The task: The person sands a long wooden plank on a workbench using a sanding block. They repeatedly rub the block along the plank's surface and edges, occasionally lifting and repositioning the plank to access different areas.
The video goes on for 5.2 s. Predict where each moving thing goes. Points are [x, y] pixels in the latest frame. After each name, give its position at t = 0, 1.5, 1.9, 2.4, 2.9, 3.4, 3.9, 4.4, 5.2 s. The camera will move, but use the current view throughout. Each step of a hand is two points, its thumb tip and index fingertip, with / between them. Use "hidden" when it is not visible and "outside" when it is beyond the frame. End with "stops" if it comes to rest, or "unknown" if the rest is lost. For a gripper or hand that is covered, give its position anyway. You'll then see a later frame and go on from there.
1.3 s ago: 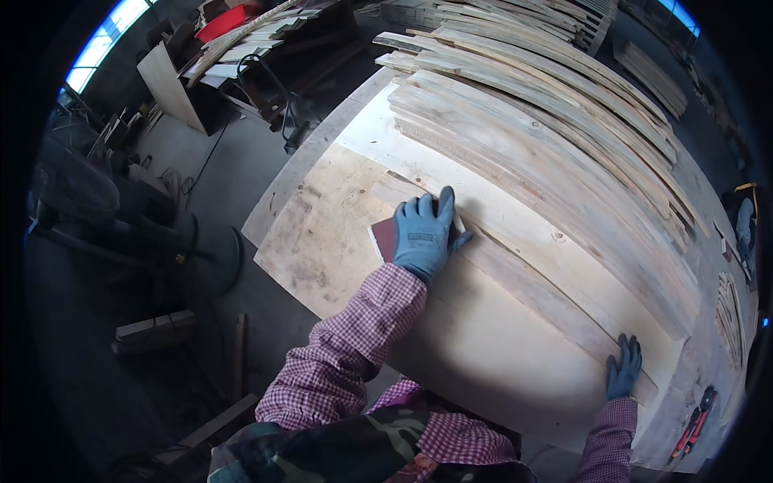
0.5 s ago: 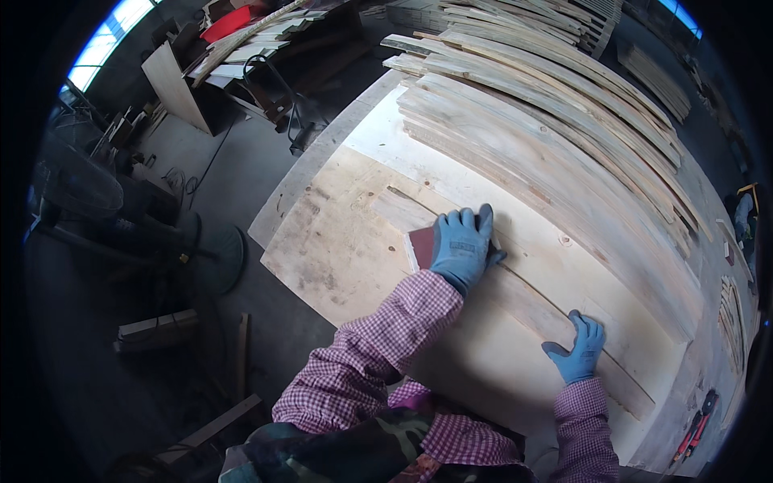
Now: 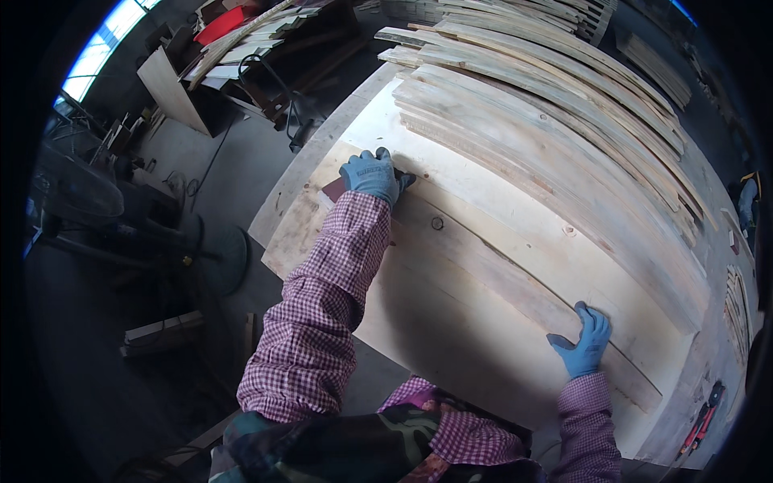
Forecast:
maroon sanding block: [360, 182] [533, 292] [457, 250] [377, 199] [514, 289] [493, 277] [492, 279] [357, 187] [375, 195]
left hand: [410, 177]/[379, 158] [568, 331]/[569, 285] [505, 275]/[498, 228] [428, 204]/[411, 165] [538, 335]/[560, 284] [541, 296]/[536, 248] [538, 304]/[535, 255] [404, 181]/[375, 157] [413, 203]/[404, 159]
right hand: [549, 337]/[580, 306] [549, 341]/[579, 301] [568, 350]/[604, 310] [569, 350]/[605, 310] [571, 367]/[608, 313] [603, 334]/[614, 310] [600, 334]/[613, 309] [595, 334]/[608, 310] [619, 330]/[627, 313]

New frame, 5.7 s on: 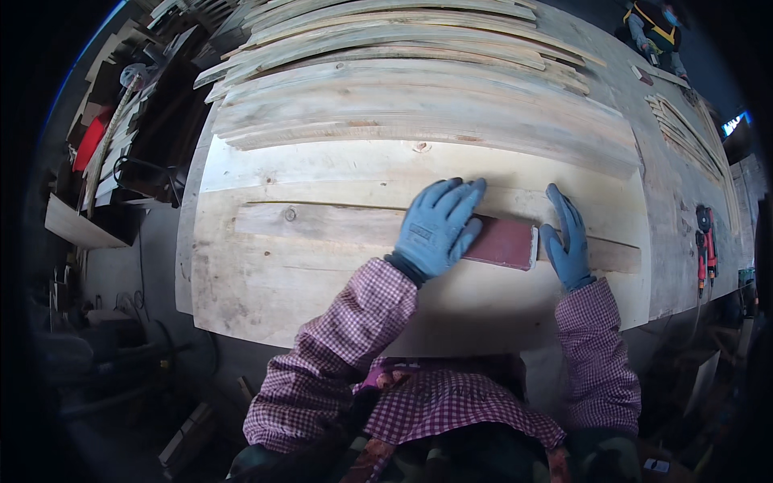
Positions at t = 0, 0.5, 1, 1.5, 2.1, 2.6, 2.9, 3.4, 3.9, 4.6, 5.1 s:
maroon sanding block: [493, 240] [372, 237] [616, 250] [549, 225] [454, 240] [585, 239] [449, 239] [596, 228] [591, 237] [485, 249] [637, 257]
long wooden plank: [442, 233] [442, 233] [442, 233] [442, 233] [442, 233] [442, 233] [442, 233] [442, 233] [442, 233] [442, 233] [491, 226]
left hand: [474, 224]/[481, 183] [316, 195]/[310, 165] [314, 198]/[309, 164] [298, 201]/[294, 168] [297, 194]/[293, 165] [297, 198]/[293, 165] [300, 191]/[297, 162] [295, 198]/[292, 165] [284, 193]/[281, 166] [321, 198]/[316, 173] [348, 235]/[347, 198]
right hand: [541, 228]/[553, 189] [355, 265]/[354, 216] [602, 254]/[626, 232] [522, 232]/[548, 198] [427, 251]/[448, 205] [564, 235]/[598, 218] [422, 251]/[437, 208] [576, 222]/[609, 213] [573, 235]/[601, 219] [463, 259]/[489, 218] [624, 248]/[646, 248]

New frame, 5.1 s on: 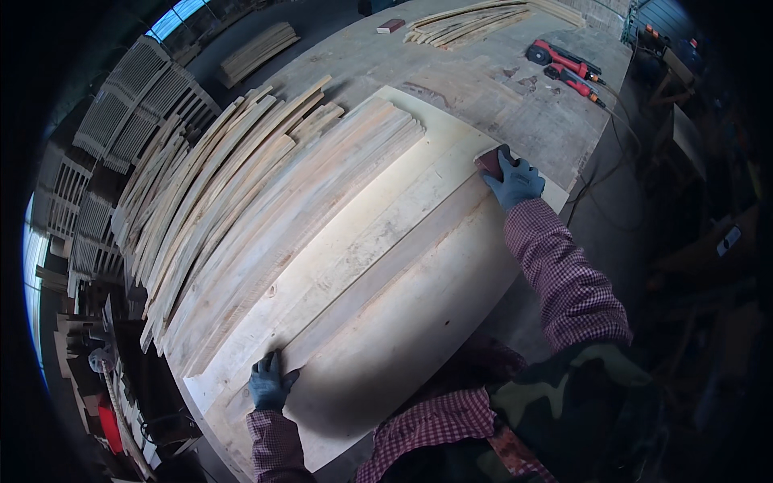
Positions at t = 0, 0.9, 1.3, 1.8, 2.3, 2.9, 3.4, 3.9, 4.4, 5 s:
maroon sanding block: [501, 167] [466, 159] [382, 247] [360, 283] [485, 153] [473, 159] [436, 206] [436, 206] [490, 141] [494, 149]
left hand: [296, 373]/[275, 352] [294, 373]/[276, 369] [294, 378]/[276, 373] stops
right hand: [481, 177]/[501, 150] [448, 174]/[461, 139] [370, 271]/[361, 228] [345, 308]/[337, 262] [465, 165]/[485, 134] [455, 170]/[469, 136] [421, 227]/[427, 183] [419, 228]/[426, 184] [467, 150]/[486, 124] [476, 159]/[492, 130]

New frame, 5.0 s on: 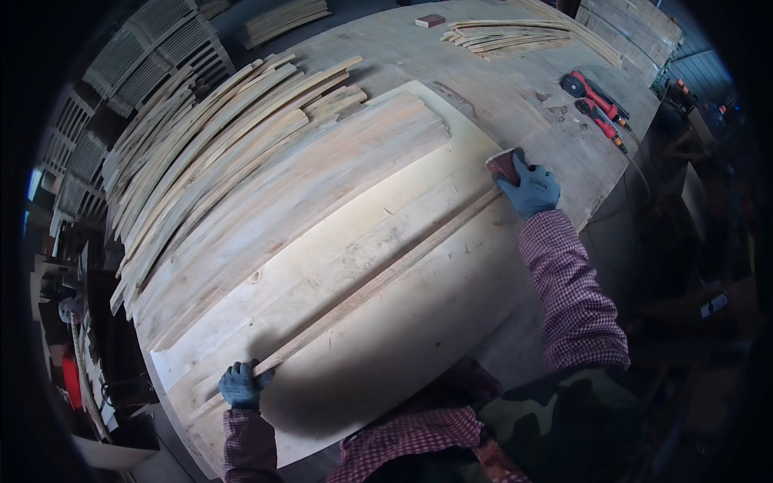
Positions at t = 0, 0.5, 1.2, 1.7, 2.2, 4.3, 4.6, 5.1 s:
maroon sanding block: [515, 173] [351, 312] [290, 367] [336, 300] [442, 228] [336, 317] [342, 309] [227, 377]
long wooden plank: [371, 289] [358, 289] [339, 319] [339, 322] [344, 319] [371, 291] [359, 297] [349, 305]
left hand: [268, 372]/[253, 363] [270, 366]/[254, 359] [273, 369]/[262, 357] [310, 355]/[287, 348] [311, 356]/[288, 349] [360, 325]/[323, 284] [370, 311]/[346, 273] [247, 368]/[219, 352]
right hand: [495, 179]/[517, 153] [339, 339]/[328, 302] [310, 390]/[270, 372] [358, 334]/[313, 286] [451, 262]/[424, 214] [427, 266]/[425, 239] [432, 258]/[432, 232] [436, 257]/[434, 235]

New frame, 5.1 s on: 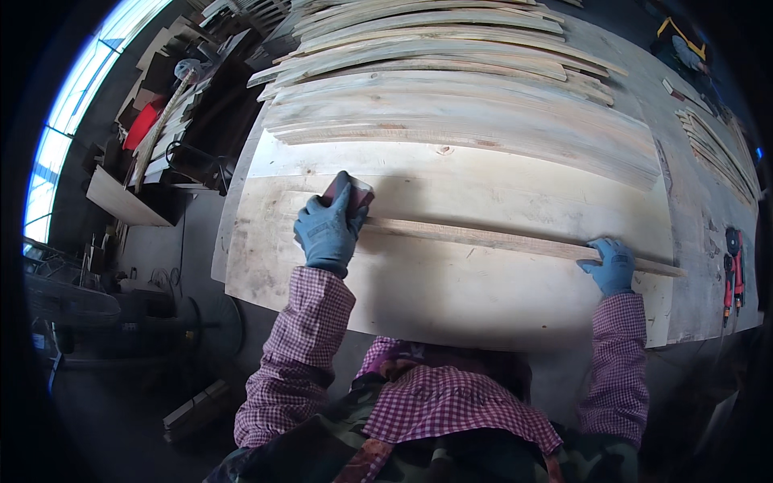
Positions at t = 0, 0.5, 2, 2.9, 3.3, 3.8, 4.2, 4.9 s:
maroon sanding block: [338, 205] [327, 207] [278, 220] [399, 240] [316, 210] [294, 209] [398, 234] [450, 236]
long wooden plank: [484, 238] [480, 238] [449, 235] [483, 239] [471, 239] [468, 238] [480, 240] [483, 240]
left hand: [366, 213]/[352, 179] [359, 210]/[344, 177] [296, 210]/[278, 194] [428, 248]/[417, 203] [350, 206]/[333, 181] [323, 201]/[306, 178] [421, 248]/[416, 199] [458, 271]/[479, 216]
right hand: [580, 263]/[591, 246] [586, 264]/[596, 249] [594, 266]/[602, 253] stops

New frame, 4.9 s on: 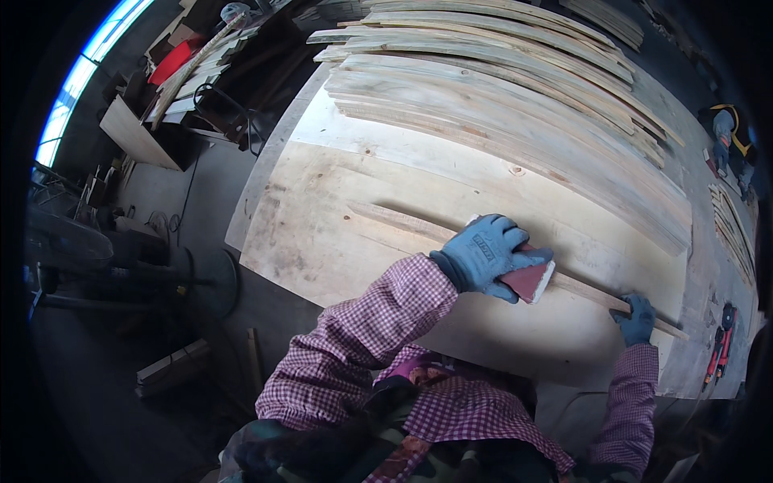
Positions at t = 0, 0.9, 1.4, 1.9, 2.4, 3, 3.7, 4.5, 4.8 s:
maroon sanding block: [511, 260] [410, 195] [581, 304] [368, 188] [548, 278] [470, 221] [386, 201] [352, 173] [399, 221]
long wooden plank: [525, 266] [530, 268] [535, 271] [528, 261] [506, 252] stops
left hand: [509, 295]/[543, 249] [432, 224]/[431, 171] [578, 336]/[608, 304] [381, 201]/[376, 160] [557, 306]/[576, 265] [493, 234]/[482, 190] [409, 207]/[386, 170] [381, 179]/[358, 153] [423, 228]/[397, 187]
right hand: [614, 313]/[624, 302] [616, 314]/[626, 304] [612, 311]/[623, 298] [584, 293]/[595, 269] [600, 278]/[614, 250] [600, 278]/[612, 250] [606, 280]/[615, 254] [606, 280]/[614, 254] [594, 296]/[604, 262]

